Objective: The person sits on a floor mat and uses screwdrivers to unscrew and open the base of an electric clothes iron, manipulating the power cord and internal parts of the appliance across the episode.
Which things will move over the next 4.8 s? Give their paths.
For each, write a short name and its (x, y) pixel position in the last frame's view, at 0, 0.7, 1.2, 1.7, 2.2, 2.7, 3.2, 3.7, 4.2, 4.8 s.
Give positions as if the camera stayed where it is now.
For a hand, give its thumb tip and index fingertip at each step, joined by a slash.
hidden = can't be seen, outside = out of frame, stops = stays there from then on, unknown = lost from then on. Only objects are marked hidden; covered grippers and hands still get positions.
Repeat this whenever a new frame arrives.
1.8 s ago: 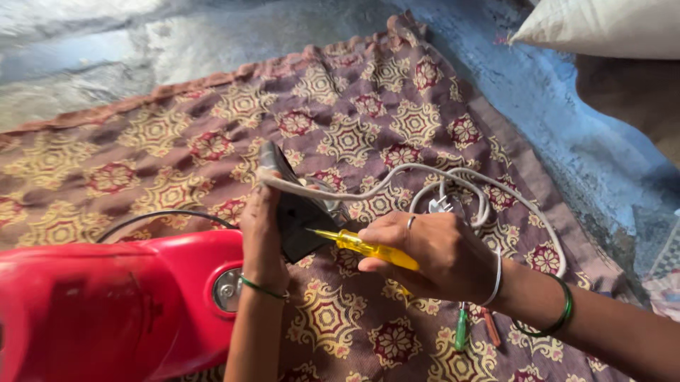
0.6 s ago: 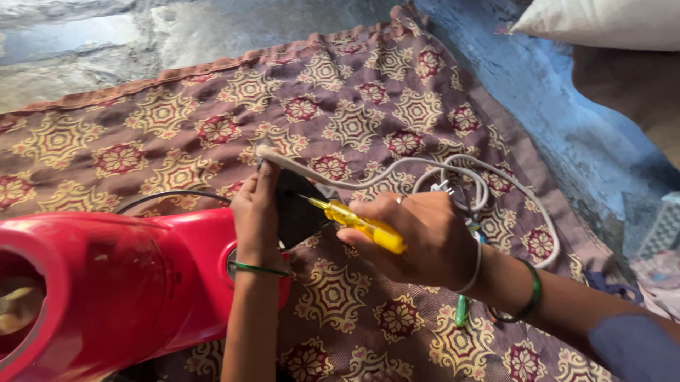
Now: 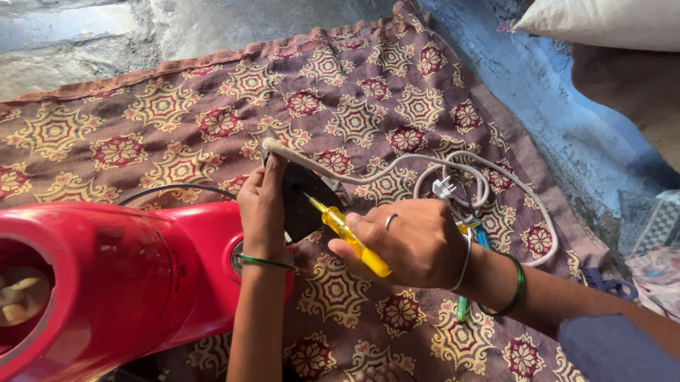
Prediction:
black electric iron with cord: (302, 193) (303, 186) (313, 187) (312, 178) (299, 178) (289, 170) stops
yellow-handled screwdriver: (346, 233) (323, 228) (343, 225) (374, 232) (369, 233) (353, 240) (358, 244) (365, 245) (349, 227) (359, 231)
left hand: (272, 159)/(288, 167) (283, 159)/(292, 163) (297, 162)/(299, 165) (358, 204)/(315, 183) (330, 190)/(327, 190) (302, 183)/(295, 173) (304, 184)/(303, 181) (303, 186)/(291, 178) (306, 183)/(305, 176) (310, 185)/(304, 174)
right hand: (339, 248)/(350, 221) (314, 238)/(340, 231) (338, 250)/(340, 219) (386, 251)/(385, 219) (379, 248)/(381, 222) (346, 225)/(344, 237) (358, 229)/(347, 236) (350, 230)/(348, 233) (339, 237)/(350, 213) (342, 239)/(346, 212)

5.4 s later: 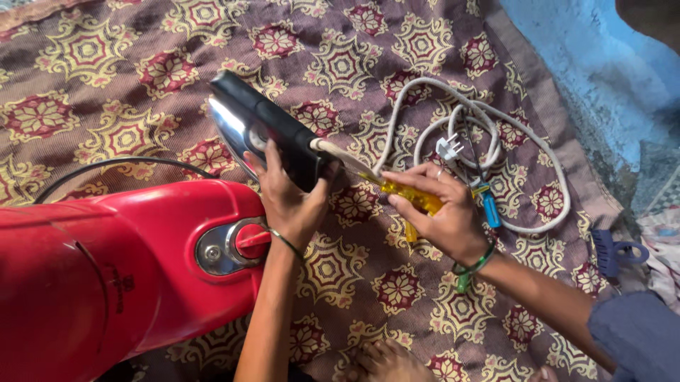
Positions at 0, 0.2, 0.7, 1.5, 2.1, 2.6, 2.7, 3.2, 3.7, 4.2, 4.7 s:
black electric iron with cord: (268, 133) (291, 139) (273, 148) (285, 136) (273, 126) (271, 132) (271, 131) (276, 134) (312, 108) (315, 128) (302, 149)
yellow-handled screwdriver: (402, 191) (417, 190) (366, 234) (352, 239) (362, 208) (374, 210) (376, 209) (347, 220) (386, 229) (391, 235) (394, 238)
left hand: (322, 174)/(274, 137) (325, 160)/(289, 135) (254, 141)/(262, 139) (306, 143)/(281, 124) (318, 154)/(281, 126) (327, 170)/(290, 137) (328, 171)/(290, 137) (326, 181)/(288, 139) (346, 190)/(322, 139) (351, 209)/(320, 145) (327, 178)/(262, 128)
right hand: (393, 204)/(389, 178) (404, 198)/(415, 178) (385, 258)/(383, 247) (357, 277)/(347, 254) (378, 235)/(371, 218) (386, 229)/(378, 212) (390, 225)/(381, 209) (351, 234)/(345, 232) (389, 243)/(384, 221) (393, 247)/(386, 224) (396, 251)/(389, 226)

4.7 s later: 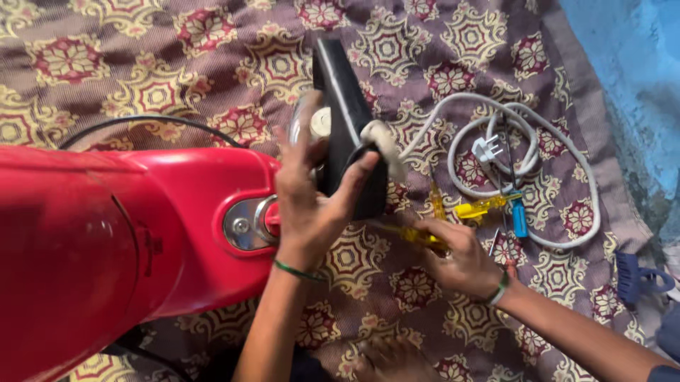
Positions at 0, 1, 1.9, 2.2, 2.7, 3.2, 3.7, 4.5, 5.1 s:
black electric iron with cord: (342, 129) (374, 172) (351, 164) (352, 164) (352, 161) (350, 158) (373, 161) (381, 154) (389, 153)
yellow-handled screwdriver: (414, 235) (467, 242) (434, 250) (418, 254) (408, 250) (417, 242) (415, 233) (408, 241) (438, 255)
left hand: (364, 163)/(303, 102) (342, 116)/(340, 82) (311, 105)/(324, 88) (307, 106)/(323, 91) (310, 106)/(326, 87) (308, 105)/(325, 89) (348, 116)/(346, 93) (364, 119)/(364, 94) (420, 147)/(362, 129)
right hand: (415, 248)/(411, 222) (467, 271)/(474, 229) (440, 300)/(459, 270) (421, 307)/(436, 273) (413, 306)/(424, 273) (419, 294)/(431, 259) (414, 285)/(424, 251) (414, 283)/(427, 267) (437, 282)/(440, 263)

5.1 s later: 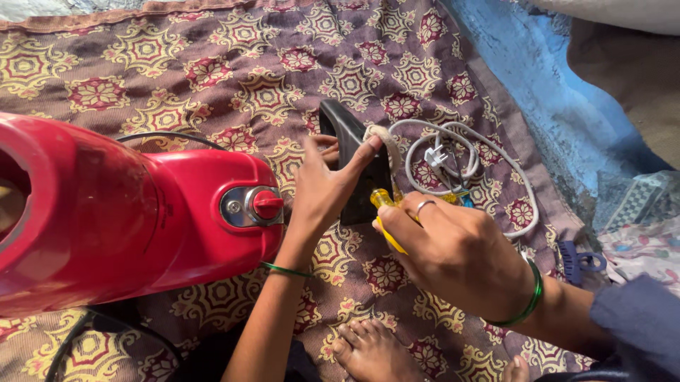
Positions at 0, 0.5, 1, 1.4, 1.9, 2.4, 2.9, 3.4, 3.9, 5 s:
black electric iron with cord: (353, 157) (336, 141) (319, 142) (297, 137) (269, 118) (262, 102) (264, 99) (264, 103) (260, 114) (273, 107)
yellow-handled screwdriver: (386, 212) (385, 210) (380, 201) (353, 196) (325, 167) (319, 148) (321, 149) (314, 163) (320, 177) (324, 172)
left hand: (373, 146)/(332, 143) (363, 157)/(345, 142) (364, 176)/(321, 157) (336, 174)/(335, 158) (298, 136)/(278, 112) (292, 126)/(285, 113) (289, 100)/(271, 101) (288, 105)/(277, 109) (290, 120)/(241, 119) (288, 108)/(239, 73)
right hand: (388, 236)/(386, 215) (401, 230)/(391, 203) (402, 221)/(392, 187) (356, 214)/(370, 182) (331, 181)/(340, 163) (326, 160)/(332, 144) (330, 164)/(334, 144) (327, 163)/(305, 169) (312, 180)/(322, 172) (314, 175)/(326, 159)

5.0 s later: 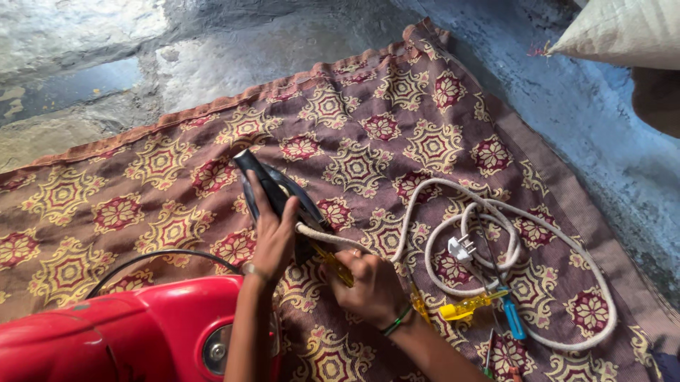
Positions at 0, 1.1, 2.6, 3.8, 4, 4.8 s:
yellow-handled screwdriver: (335, 265) (324, 261) (334, 260) (330, 263) (322, 261) (318, 262)
left hand: (293, 199)/(244, 170) (293, 197)/(296, 208) (288, 194)/(297, 205) (284, 192)/(291, 202) stops
right hand: (324, 268)/(336, 250) (327, 267)/(338, 266) (319, 256)/(327, 258) (326, 247)/(328, 255) (307, 265)/(321, 251) (299, 266)/(323, 246)

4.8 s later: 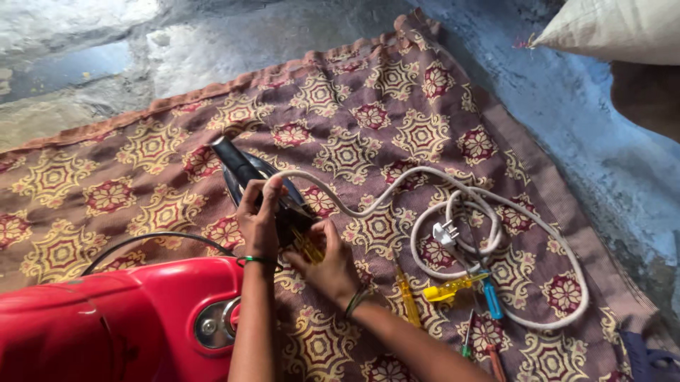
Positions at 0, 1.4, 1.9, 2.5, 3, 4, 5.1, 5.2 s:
black electric iron with cord: (260, 186) (277, 225) (291, 233) (262, 233) (263, 233) (265, 228) (275, 230) (278, 231)
yellow-handled screwdriver: (307, 246) (357, 271) (400, 264) (346, 264) (337, 266) (301, 269) (315, 266) (320, 271)
left hand: (273, 181)/(279, 187) (286, 204)/(290, 206) (260, 157)/(279, 184) (232, 143)/(256, 178) (237, 146)/(260, 179) (245, 141)/(264, 175) (256, 148)/(272, 183) (259, 150)/(274, 181)
right hand: (289, 250)/(312, 232) (343, 271)/(342, 260) (394, 278)/(404, 249) (356, 288)/(353, 252) (338, 293)/(355, 263) (307, 294)/(301, 249) (319, 289)/(318, 251) (322, 289)/(325, 256)

